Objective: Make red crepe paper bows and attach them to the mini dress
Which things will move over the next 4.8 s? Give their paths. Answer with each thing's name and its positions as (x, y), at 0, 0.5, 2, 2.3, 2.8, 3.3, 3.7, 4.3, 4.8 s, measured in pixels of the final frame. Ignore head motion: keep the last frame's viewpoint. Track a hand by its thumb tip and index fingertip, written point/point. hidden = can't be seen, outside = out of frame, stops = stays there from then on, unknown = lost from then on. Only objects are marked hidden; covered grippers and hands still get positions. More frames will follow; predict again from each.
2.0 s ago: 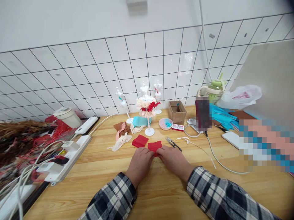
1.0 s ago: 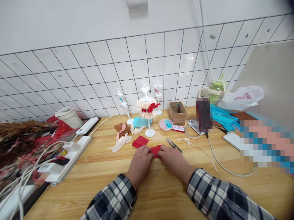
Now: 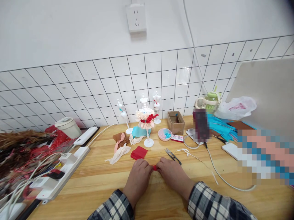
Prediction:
red crepe paper piece: (155, 167) (155, 169) (151, 164) (150, 163) (150, 161) (149, 156) (154, 157) (155, 157) (152, 160)
black thread snips: (173, 156) (173, 156) (169, 155) (168, 153) (164, 155) (160, 154) stops
left hand: (152, 169)/(152, 172) (152, 170)/(153, 172) (147, 166)/(150, 169) (147, 166)/(148, 168) (147, 166)/(148, 167) (148, 160)/(149, 162) (153, 161)/(154, 163) (153, 163)/(155, 163) (148, 163)/(150, 164)
right hand: (161, 169)/(160, 171) (159, 168)/(159, 170) (171, 152)/(171, 154) (172, 152)/(171, 154) (169, 151)/(169, 154) (154, 167)/(154, 166) (153, 160)/(155, 164) (154, 160)/(156, 164) (154, 169)/(153, 164)

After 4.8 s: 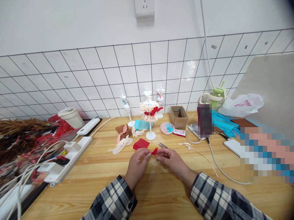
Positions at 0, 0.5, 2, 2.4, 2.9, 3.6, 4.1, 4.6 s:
red crepe paper piece: (154, 152) (164, 176) (165, 176) (156, 158) (154, 148) (159, 153) (161, 153) (160, 157)
left hand: (150, 153)/(152, 155) (159, 170)/(163, 174) (159, 172)/(162, 174) (153, 162)/(155, 165) (153, 152)/(153, 154) (158, 157)/(159, 162) (158, 159)/(160, 160) (158, 160)/(158, 168)
right hand: (156, 160)/(156, 155) (164, 166)/(163, 161) (162, 166)/(162, 163) (159, 164)/(159, 167) (159, 157)/(157, 154) (157, 159)/(157, 156) (158, 159)/(160, 155) (159, 165)/(157, 156)

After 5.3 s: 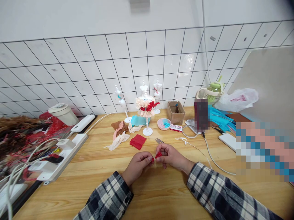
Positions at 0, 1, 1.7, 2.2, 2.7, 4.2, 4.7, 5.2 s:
red crepe paper piece: (157, 156) (153, 154) (146, 147) (148, 147) (148, 149) (149, 151) (152, 156) (148, 149)
black thread snips: (160, 141) (160, 142) (157, 150) (151, 150) (151, 152) (156, 147) (160, 155) (162, 146)
left hand: (154, 157)/(152, 164) (152, 154)/(154, 158) (146, 147)/(148, 152) (149, 148)/(151, 154) (150, 149)/(151, 155) (150, 150)/(151, 156) (152, 154)/(154, 144) (150, 150)/(151, 143)
right hand: (156, 161)/(158, 154) (159, 147)/(160, 146) (158, 155)/(156, 149) (153, 152)/(152, 158) (153, 153)/(152, 158) (157, 147)/(156, 154) (152, 158)/(149, 153) (156, 148)/(156, 147)

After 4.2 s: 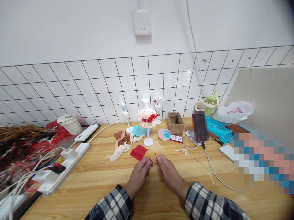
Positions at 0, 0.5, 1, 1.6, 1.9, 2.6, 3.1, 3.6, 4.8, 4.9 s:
red crepe paper piece: (151, 162) (153, 168) (150, 160) (151, 163) (153, 170) (149, 159) (151, 160) (153, 163) (146, 161) (146, 161)
black thread snips: (157, 158) (161, 167) (162, 158) (161, 166) (162, 163) (153, 164) (154, 165) (156, 164) (166, 156) (166, 156)
left hand: (151, 161)/(152, 168) (153, 165)/(155, 156) (152, 161)/(152, 154) (155, 167)/(159, 169) (155, 171)/(159, 174) (149, 161)/(151, 166) (151, 163)/(152, 168) (154, 165)/(154, 172) (150, 165)/(151, 159) (150, 165)/(151, 159)
right hand: (159, 158)/(157, 166) (153, 169)/(150, 165) (157, 159)/(158, 158) (152, 174)/(151, 161) (154, 170)/(154, 167) (155, 165)/(156, 172) stops

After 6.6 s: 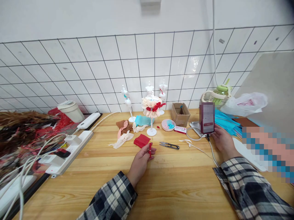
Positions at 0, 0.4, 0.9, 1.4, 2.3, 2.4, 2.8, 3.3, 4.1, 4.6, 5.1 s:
left hand: (152, 153)/(153, 144) (154, 152)/(151, 140) (154, 153)/(151, 141) (153, 152)/(151, 141) (152, 152)/(153, 150) (152, 152)/(152, 150) (151, 150)/(149, 149) (154, 154)/(152, 150) (152, 150)/(150, 150) (150, 149)/(147, 145) (153, 153)/(151, 152)
right hand: (214, 128)/(212, 123) (167, 143)/(166, 138) (152, 146)/(152, 145) (151, 148)/(152, 146) (151, 148)/(152, 147) (151, 148)/(153, 148) (151, 148)/(153, 149) (152, 148)/(153, 148) (151, 148)/(152, 149) (153, 145)/(155, 147) (151, 149)/(151, 149)

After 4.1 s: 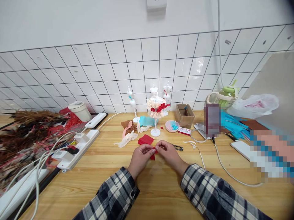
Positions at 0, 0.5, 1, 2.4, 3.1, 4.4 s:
red crepe paper piece: (153, 153) (154, 148) (156, 152) (155, 152) (153, 152) (155, 150)
left hand: (157, 150)/(154, 150) (155, 149)/(152, 145) (158, 153)/(155, 151) (159, 154)/(156, 155) (154, 148)/(151, 147) (157, 150)/(155, 150)

